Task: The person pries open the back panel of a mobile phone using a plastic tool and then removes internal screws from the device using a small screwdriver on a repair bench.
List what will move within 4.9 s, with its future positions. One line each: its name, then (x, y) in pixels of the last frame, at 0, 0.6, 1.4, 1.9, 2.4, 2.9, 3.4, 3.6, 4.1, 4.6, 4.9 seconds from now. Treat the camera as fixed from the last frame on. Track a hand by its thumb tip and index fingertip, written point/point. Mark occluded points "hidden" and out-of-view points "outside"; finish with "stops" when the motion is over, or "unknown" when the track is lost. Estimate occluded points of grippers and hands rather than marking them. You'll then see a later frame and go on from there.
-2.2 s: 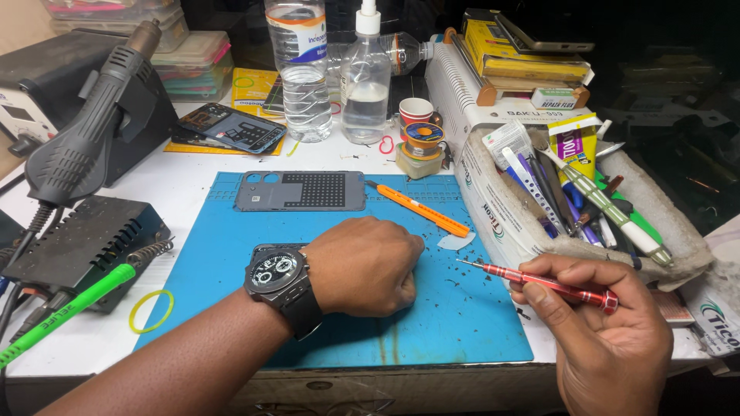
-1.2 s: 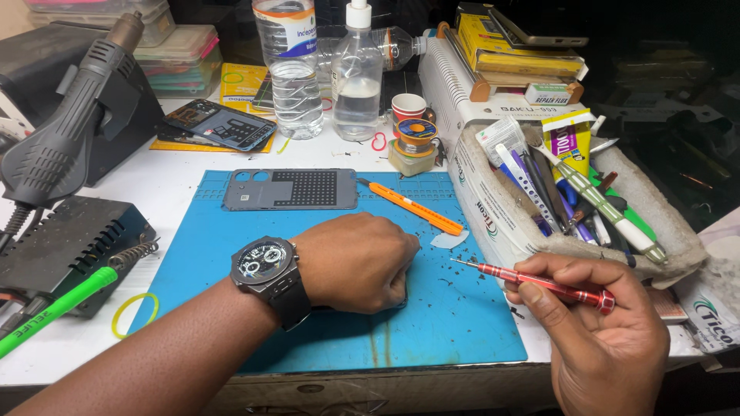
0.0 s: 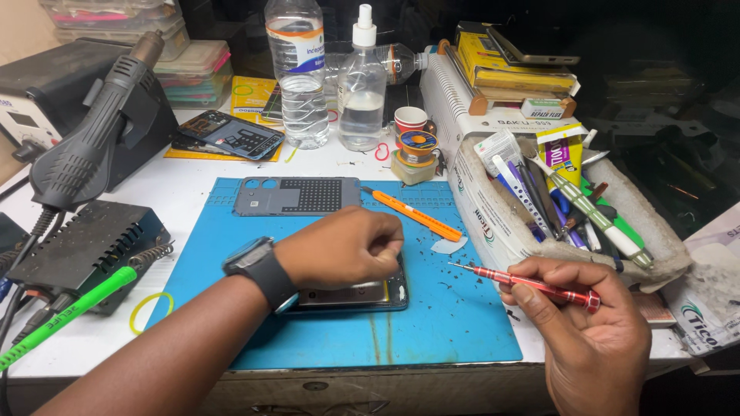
left hand: (395, 262)/(385, 262) (388, 284)/(392, 271) (394, 284)/(391, 274) (396, 285)/(391, 275) (395, 283)/(390, 274) (393, 271)/(390, 267) (387, 283)/(386, 283) (391, 281)/(388, 278) (397, 282)/(390, 272) (382, 286)/(382, 277) (393, 288)/(391, 280)

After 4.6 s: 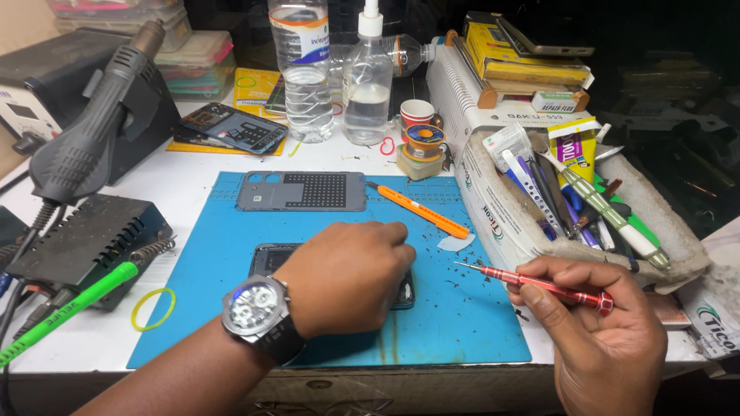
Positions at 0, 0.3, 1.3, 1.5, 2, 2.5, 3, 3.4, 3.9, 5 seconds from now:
red precision screwdriver: (543, 285) (541, 287) (539, 286) (539, 287) (544, 286) (542, 287) (530, 282) (472, 259) (414, 222) (291, 258)
left hand: (387, 285)/(386, 275) (398, 286)/(396, 278) (390, 291)/(394, 274) (386, 293)/(391, 275) (399, 288)/(400, 272) (399, 288)/(401, 274) (389, 254)/(383, 251) (290, 312)/(287, 260) (264, 320)/(249, 243) (250, 323)/(250, 251)
right hand: (535, 289)/(558, 274) (535, 289)/(557, 274) (534, 291)/(555, 276) (533, 289)/(555, 275) (536, 290)/(559, 276) (536, 294)/(559, 277) (521, 289)/(543, 270) (463, 271)/(473, 251) (416, 229)/(426, 225) (294, 274)/(304, 269)

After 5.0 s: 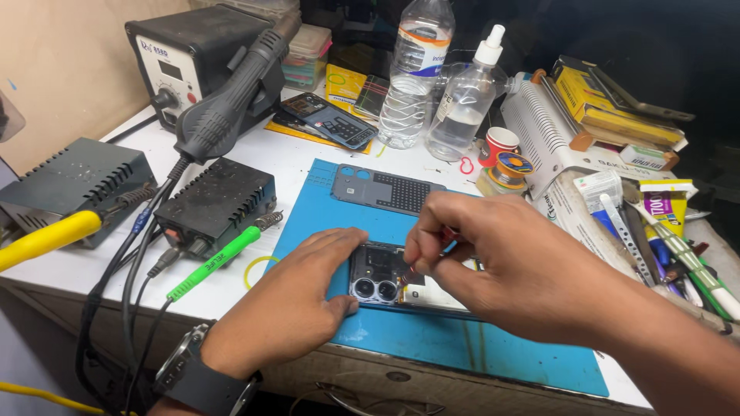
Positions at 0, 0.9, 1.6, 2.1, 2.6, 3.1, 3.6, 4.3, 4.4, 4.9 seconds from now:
red precision screwdriver: (432, 251) (420, 235) (413, 227) (434, 226) (428, 226) (418, 234) (418, 237) (428, 207) (424, 206) (415, 201)
left hand: (354, 302)/(360, 236) (358, 302)/(363, 236) (373, 304)/(368, 235) stops
right hand: (432, 265)/(444, 263) (426, 239)/(423, 235) (419, 234)/(396, 204) (442, 239)/(405, 219) (413, 237)/(420, 225) (398, 236)/(417, 223) (393, 236)/(423, 227) (413, 220)/(429, 212) (412, 219)/(426, 213) (398, 226)/(407, 213)

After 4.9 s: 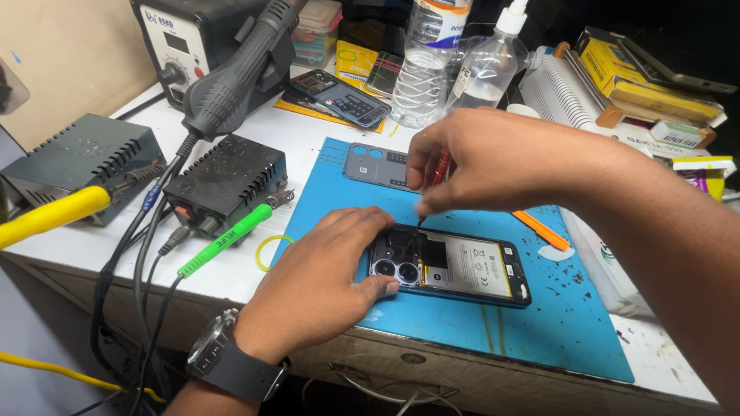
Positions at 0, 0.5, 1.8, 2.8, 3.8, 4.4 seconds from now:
red precision screwdriver: (436, 181) (424, 189) (439, 193) (441, 187) (405, 171) (395, 170)
left hand: (393, 286)/(384, 221) (395, 286)/(386, 221) (394, 286)/(384, 219) (389, 292)/(379, 192) (387, 285)/(374, 201) (385, 280)/(376, 204)
right hand: (418, 208)/(427, 194) (439, 194)/(400, 180) (413, 197)/(442, 193) (427, 208)/(437, 192) (383, 189)/(405, 174) (375, 196)/(382, 174)

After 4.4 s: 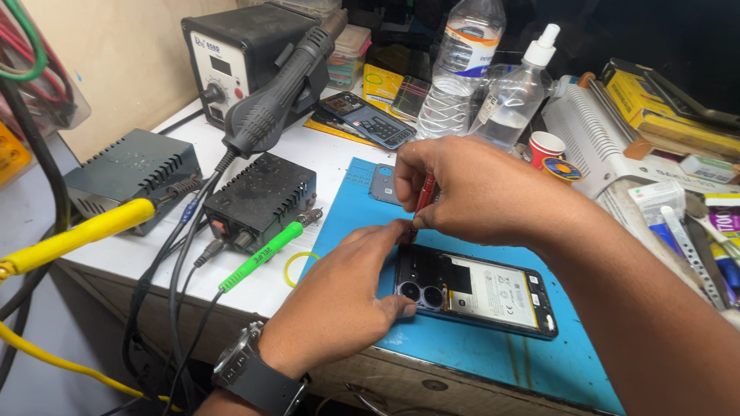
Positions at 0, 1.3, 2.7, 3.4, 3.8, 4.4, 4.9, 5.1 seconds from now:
red precision screwdriver: (424, 196) (427, 202) (427, 208) (432, 206) (441, 203) (450, 207) (459, 233) (462, 241)
left hand: (410, 304)/(402, 228) (409, 306)/(395, 215) (409, 304)/(397, 224) (410, 306)/(402, 218) (408, 306)/(400, 220) (406, 308)/(399, 222) (399, 304)/(400, 226) (387, 298)/(400, 225)
right hand: (404, 221)/(411, 200) (422, 214)/(411, 190) (406, 209)/(427, 193) (434, 219)/(414, 195) (421, 219)/(435, 206) (417, 222)/(445, 217) (428, 250)/(454, 243) (434, 260)/(460, 254)

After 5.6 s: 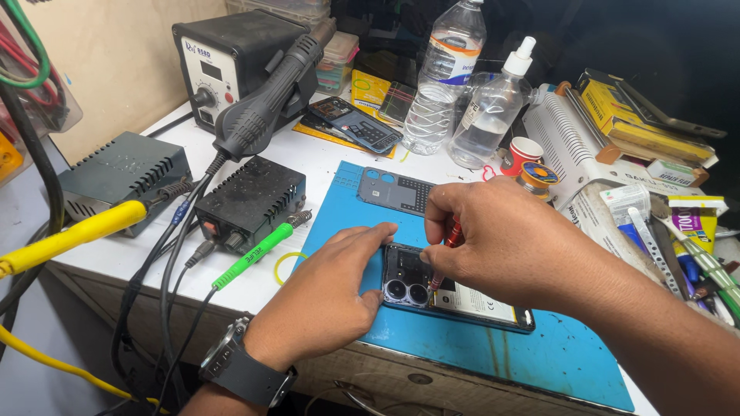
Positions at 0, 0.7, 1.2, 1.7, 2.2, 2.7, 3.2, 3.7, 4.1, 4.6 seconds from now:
red precision screwdriver: (450, 243) (462, 251) (464, 252) (458, 250) (451, 242) (417, 240) (416, 239) (414, 239) (414, 242) (407, 246)
left hand: (372, 294)/(387, 226) (371, 294)/(386, 226) (372, 293)/(386, 227) (371, 293)/(385, 227) (369, 293)/(386, 226) (369, 293)/(384, 226) (369, 293)/(383, 227) (371, 294)/(385, 229) (371, 293)/(385, 227) (373, 295)/(389, 245)
right hand: (425, 261)/(447, 257) (444, 272)/(455, 258) (433, 277)/(452, 259) (436, 277)/(442, 257) (423, 271)/(440, 259) (389, 268)/(413, 254) (388, 267)/(408, 250) (386, 265)/(406, 258) (389, 266)/(406, 256) (398, 272)/(404, 266)

